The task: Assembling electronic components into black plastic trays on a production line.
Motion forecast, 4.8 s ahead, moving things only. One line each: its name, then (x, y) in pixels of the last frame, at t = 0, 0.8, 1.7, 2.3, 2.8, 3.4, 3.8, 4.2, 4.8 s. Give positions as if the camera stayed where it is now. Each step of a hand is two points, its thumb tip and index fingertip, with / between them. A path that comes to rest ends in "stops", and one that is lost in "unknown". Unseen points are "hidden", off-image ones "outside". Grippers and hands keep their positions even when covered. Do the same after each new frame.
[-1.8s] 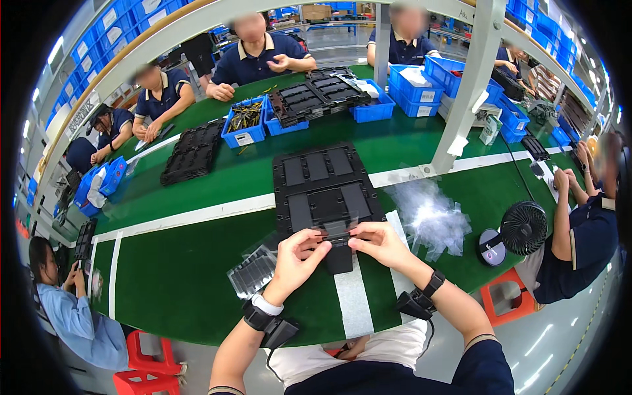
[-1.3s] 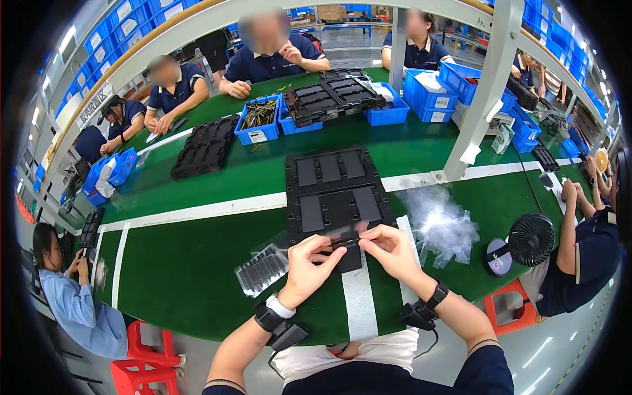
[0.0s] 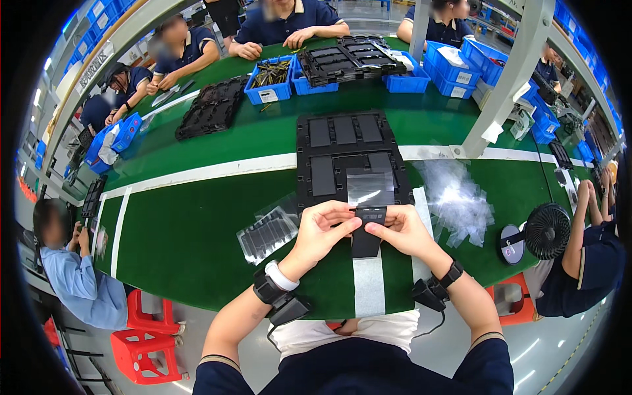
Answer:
flat black battery cell: (367, 233) (363, 230) (368, 232) (357, 227) (365, 219) (363, 223) stops
clear film with black stickers: (370, 189) (370, 193) (375, 194) (399, 182) (390, 189) (378, 197) (378, 197) (374, 198) hidden
left hand: (356, 222)/(356, 208) (351, 223)/(349, 222) (361, 221)/(358, 215) (355, 212)/(354, 209) (364, 217)/(372, 226) (359, 220)/(367, 226) (361, 224)/(363, 231) (356, 218)/(357, 222) (357, 221)/(354, 195)
right hand: (367, 228)/(361, 219) (363, 229)/(362, 221) (368, 230)/(367, 225) (400, 191)/(392, 196) (381, 213)/(383, 196) (391, 204)/(379, 202) (378, 214)/(378, 223) (368, 231)/(370, 221) (367, 223)/(374, 192)

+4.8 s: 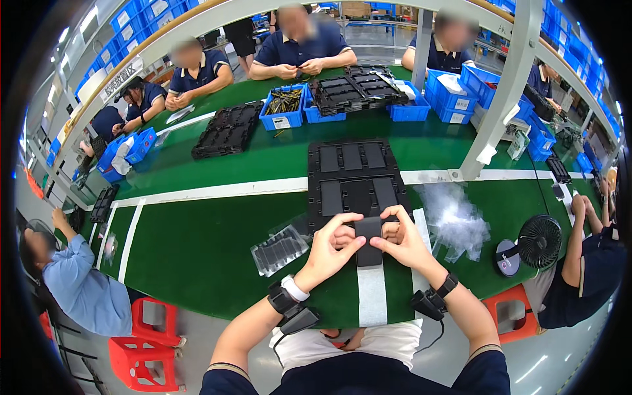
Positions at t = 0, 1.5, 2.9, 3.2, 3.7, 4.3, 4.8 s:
flat black battery cell: (368, 242) (367, 226) (354, 193) stops
flat black battery cell: (332, 198) (332, 198) (332, 198) (333, 197) (361, 200) (363, 234) (359, 238)
left hand: (362, 239)/(360, 215) (360, 235)/(362, 223) (367, 273)/(369, 264) (370, 272)/(370, 264) (369, 276)/(369, 268) (361, 238)/(361, 228) (354, 227)/(352, 221)
right hand: (372, 241)/(378, 212) (367, 228)/(362, 206) (355, 216)/(352, 210) (340, 213)/(342, 200) (373, 214)/(371, 200) (369, 233)/(372, 207) (370, 229)/(373, 222)

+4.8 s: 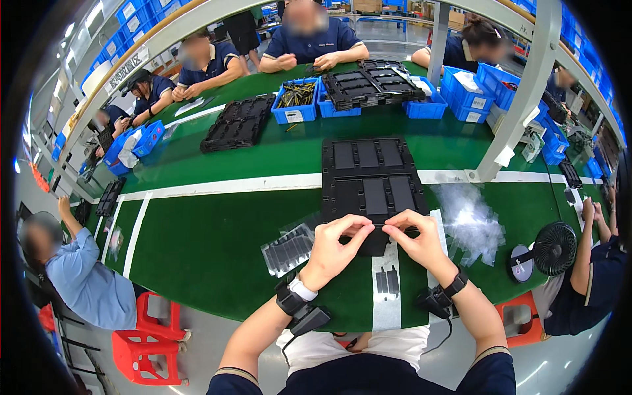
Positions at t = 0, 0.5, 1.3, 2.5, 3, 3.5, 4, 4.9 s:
flat black battery cell: (373, 240) (375, 243) (386, 253) (409, 289) (409, 290) (406, 270) (373, 239) (380, 254)
clear film with black stickers: (387, 281) (387, 281) (387, 281) (383, 294) (384, 295) (392, 273) (375, 216) (382, 216)
left hand: (369, 229)/(367, 223) (371, 233)/(370, 226) (389, 249)/(400, 250) (384, 294)/(385, 278) (385, 295)/(384, 280) (385, 253)/(387, 233) (369, 232)/(367, 219) (375, 242)/(373, 229)
right hand: (385, 231)/(388, 224) (384, 234)/(386, 224) (412, 235)/(400, 228) (412, 311)/(405, 293) (412, 312)/(406, 293) (414, 273)/(407, 252) (389, 231)/(389, 223) (390, 234)/(388, 234)

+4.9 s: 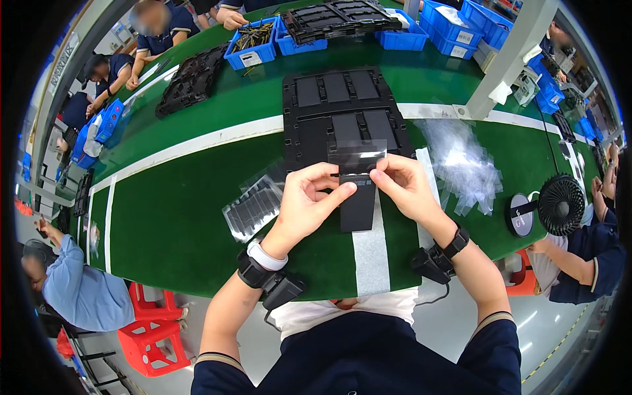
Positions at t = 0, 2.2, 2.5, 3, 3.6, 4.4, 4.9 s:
flat black battery cell: (357, 203) (336, 184) (348, 185) (345, 187) (342, 189) (342, 204) (353, 172)
clear film with black stickers: (357, 156) (339, 241) stops
left hand: (351, 189)/(348, 173) (324, 168)/(322, 165) (341, 179)/(344, 169) (339, 181)/(348, 184) (338, 181)/(342, 186) (341, 183)/(351, 207) (344, 176)/(358, 178)
right hand: (369, 177)/(367, 177) (351, 202)/(363, 195) (358, 183)/(357, 169) (361, 180)/(353, 154) (363, 169)/(357, 171) (362, 192)/(354, 173) (368, 173)/(366, 136)

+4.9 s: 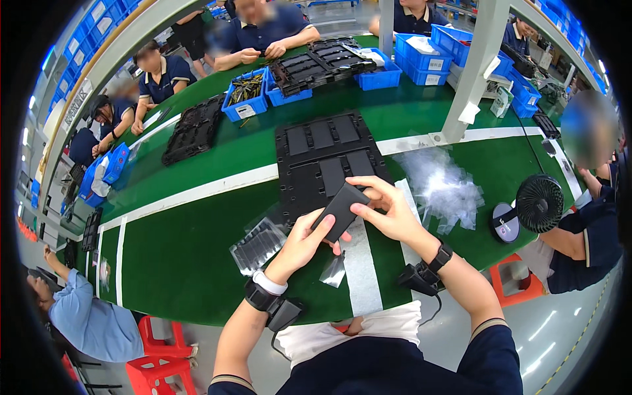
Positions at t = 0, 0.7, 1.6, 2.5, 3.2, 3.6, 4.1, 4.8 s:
flat black battery cell: (340, 211) (317, 179) (304, 184) stops
clear film with black stickers: (334, 270) (334, 270) (335, 267) (341, 227) (351, 250) (356, 255) (351, 253) (352, 263)
left hand: (332, 216)/(346, 216) (318, 203)/(315, 201) (343, 253)/(346, 237) (345, 221)/(347, 218) (351, 239)/(348, 234) (355, 246)/(351, 240) stops
right hand: (353, 211)/(348, 179) (366, 192)/(370, 169) (361, 202)/(358, 192) (354, 218)/(353, 213) (384, 153)/(381, 149) (370, 150)/(370, 142) (364, 142)/(366, 132) (359, 135)/(363, 123)

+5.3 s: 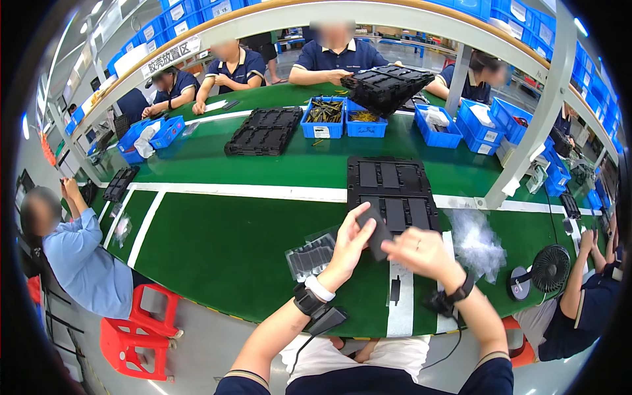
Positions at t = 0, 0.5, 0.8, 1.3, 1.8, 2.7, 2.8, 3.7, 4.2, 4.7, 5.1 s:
flat black battery cell: (375, 232) (393, 250) (391, 252) (391, 251) (392, 251) (392, 251) (393, 253) (397, 257) (404, 258) (428, 301) (422, 300)
left hand: (372, 218)/(367, 202) (390, 242)/(392, 232) (387, 241)/(386, 234) (384, 240)/(383, 236) (382, 241)/(381, 234) (377, 240)/(377, 236) (378, 240)/(376, 237) (383, 250)/(388, 249) (389, 258)/(395, 255) (390, 277)/(396, 264) (390, 293)/(394, 279)
right hand: (390, 255)/(387, 244) (400, 243)/(400, 233) (401, 245)/(401, 235) (396, 245)/(400, 238) (394, 245)/(398, 237) (391, 241)/(394, 239) (389, 242)/(393, 240) (402, 247)/(395, 232) (410, 250)/(398, 233) (417, 314)/(420, 294) (418, 319)/(415, 301)

